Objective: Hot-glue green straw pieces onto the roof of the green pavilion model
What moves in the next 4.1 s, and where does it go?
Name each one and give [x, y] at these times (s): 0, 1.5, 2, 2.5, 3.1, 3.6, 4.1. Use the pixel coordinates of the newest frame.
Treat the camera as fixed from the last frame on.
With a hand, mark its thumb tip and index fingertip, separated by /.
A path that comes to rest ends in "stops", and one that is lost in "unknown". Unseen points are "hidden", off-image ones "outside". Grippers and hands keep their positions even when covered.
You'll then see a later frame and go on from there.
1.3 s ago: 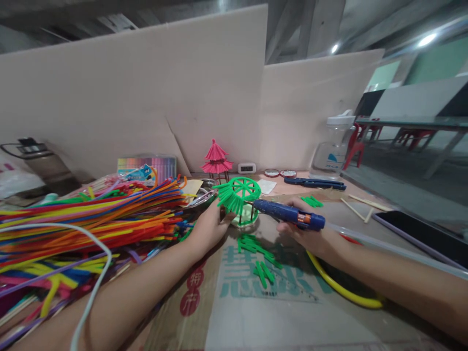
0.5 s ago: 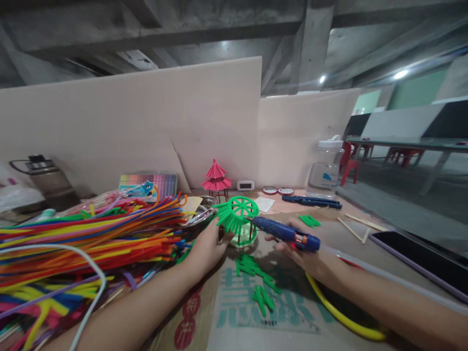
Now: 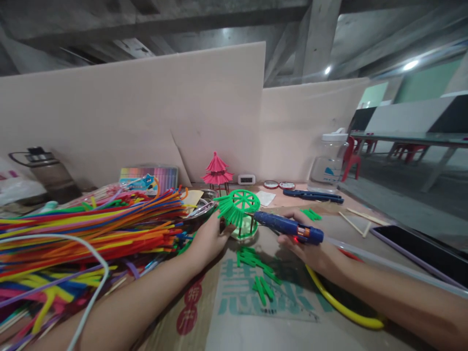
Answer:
blue hot glue gun: [288, 226] [286, 228] [286, 226] [287, 227] [291, 195] [271, 188] [274, 188]
right hand: [271, 235]/[281, 226] [272, 236]/[282, 228] [272, 235]/[282, 228] [274, 233]/[281, 228] [287, 200]/[286, 207] [269, 195]/[272, 196] [290, 207]/[292, 202]

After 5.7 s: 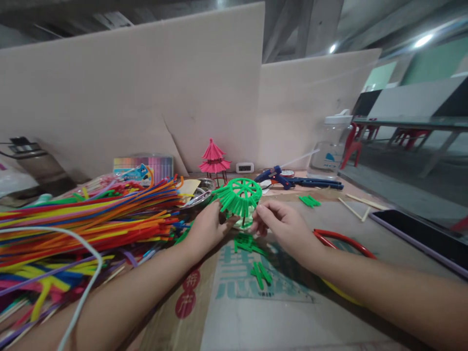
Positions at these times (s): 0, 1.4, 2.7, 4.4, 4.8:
blue hot glue gun: [272, 175] [272, 175] [272, 175] [286, 163] [291, 200]
right hand: [254, 205]/[256, 222] [252, 215]/[250, 198] [250, 217]/[246, 199] [279, 175]/[276, 174] [284, 206]/[277, 208]

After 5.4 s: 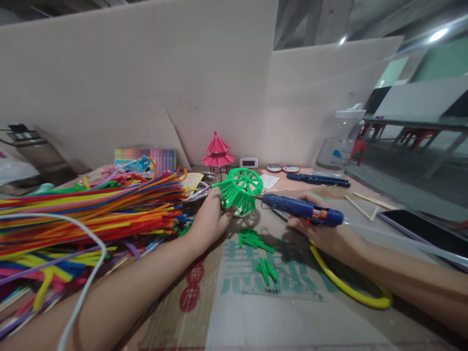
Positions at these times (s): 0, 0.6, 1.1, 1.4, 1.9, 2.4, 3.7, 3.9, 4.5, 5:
right hand: [279, 218]/[292, 212] [281, 216]/[294, 212] [280, 215]/[293, 212] [280, 217]/[293, 213] [278, 219]/[288, 214] [280, 225]/[285, 219] [277, 224]/[284, 212] [276, 224]/[283, 212] [279, 220]/[289, 212] [280, 216]/[290, 209]

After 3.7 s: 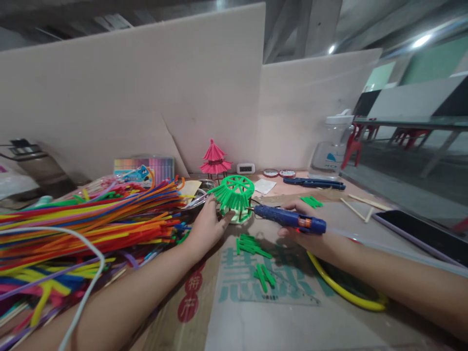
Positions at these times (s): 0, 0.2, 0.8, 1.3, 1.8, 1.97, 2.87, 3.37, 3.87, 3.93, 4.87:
blue hot glue gun: [290, 218] [290, 218] [293, 215] [299, 210] [295, 210] [293, 214] [272, 172] [276, 173] stops
left hand: [234, 209]/[227, 204] [234, 210]/[229, 201] [233, 212]/[230, 201] [232, 214]/[231, 202] [233, 211]/[228, 203] [233, 210]/[228, 204] [235, 212]/[229, 200] [237, 212]/[232, 199] [239, 213]/[236, 201] [239, 213]/[236, 202] [243, 217]/[240, 201]
right hand: [274, 229]/[281, 217] [273, 229]/[280, 217] [276, 225]/[285, 217] [276, 222]/[287, 214] [276, 224]/[281, 215] [275, 228]/[280, 218] [272, 181]/[276, 181] [303, 200]/[306, 200] [313, 191]/[309, 192] [314, 188]/[310, 190] [271, 191]/[272, 192]

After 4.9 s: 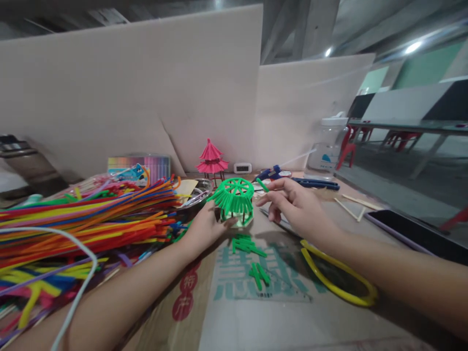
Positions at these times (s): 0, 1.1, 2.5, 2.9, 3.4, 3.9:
short green straw piece: [263, 185] [252, 204] [254, 211] stops
left hand: [238, 216]/[236, 200] [239, 217]/[238, 203] [239, 218]/[237, 202] [238, 218]/[237, 206] [238, 218]/[239, 205] [236, 219]/[238, 213]
right hand: [266, 190]/[267, 191] [258, 210]/[265, 223] [256, 226]/[246, 201] [254, 222]/[250, 201] [252, 225]/[249, 202] [252, 231]/[247, 203]

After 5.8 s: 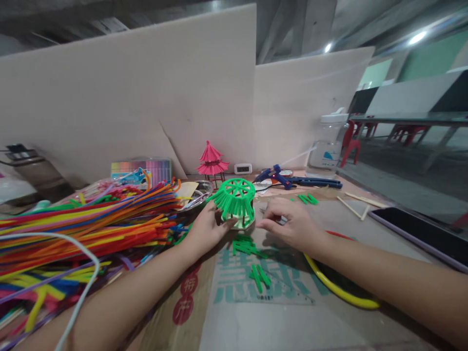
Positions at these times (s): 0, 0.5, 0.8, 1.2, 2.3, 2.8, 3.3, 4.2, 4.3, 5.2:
right hand: [253, 223]/[263, 227] [245, 234]/[253, 238] [256, 212]/[263, 220] [277, 187]/[282, 194] [274, 197]/[279, 207] [274, 197]/[276, 206] [275, 197]/[276, 202] [276, 195]/[277, 201] [276, 196]/[277, 201] [282, 181]/[282, 168]

